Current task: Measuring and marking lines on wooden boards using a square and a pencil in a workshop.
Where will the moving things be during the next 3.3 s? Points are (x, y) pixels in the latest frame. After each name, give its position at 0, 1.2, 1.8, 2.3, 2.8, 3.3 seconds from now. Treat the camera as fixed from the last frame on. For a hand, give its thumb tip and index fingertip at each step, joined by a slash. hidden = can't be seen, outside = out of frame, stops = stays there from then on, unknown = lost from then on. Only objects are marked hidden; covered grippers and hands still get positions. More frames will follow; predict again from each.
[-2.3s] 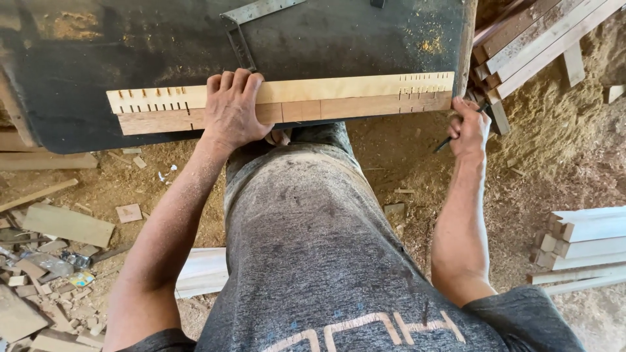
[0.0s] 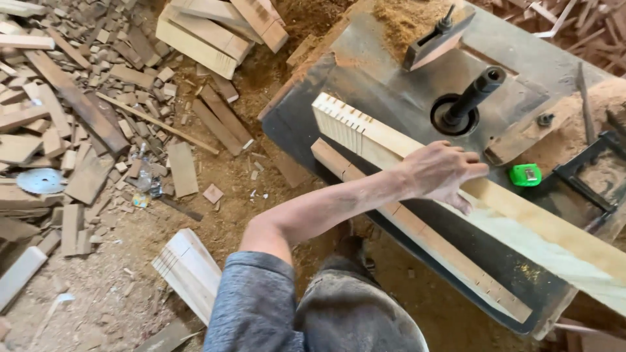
pale yellow board with marked ends: (479, 203) (409, 227) (408, 224) (416, 230) (411, 221) (410, 230)
reddish-brown board with pencil lines: (419, 230) (416, 214) (415, 210) (423, 218) (419, 211) (418, 215)
black pencil: hidden (514, 348) (529, 345) outside outside outside
left hand: (465, 212)/(475, 178) (401, 237)/(430, 215) (411, 239)/(438, 213) (393, 228)/(418, 198) (393, 220)/(420, 197) (388, 216)/(419, 200)

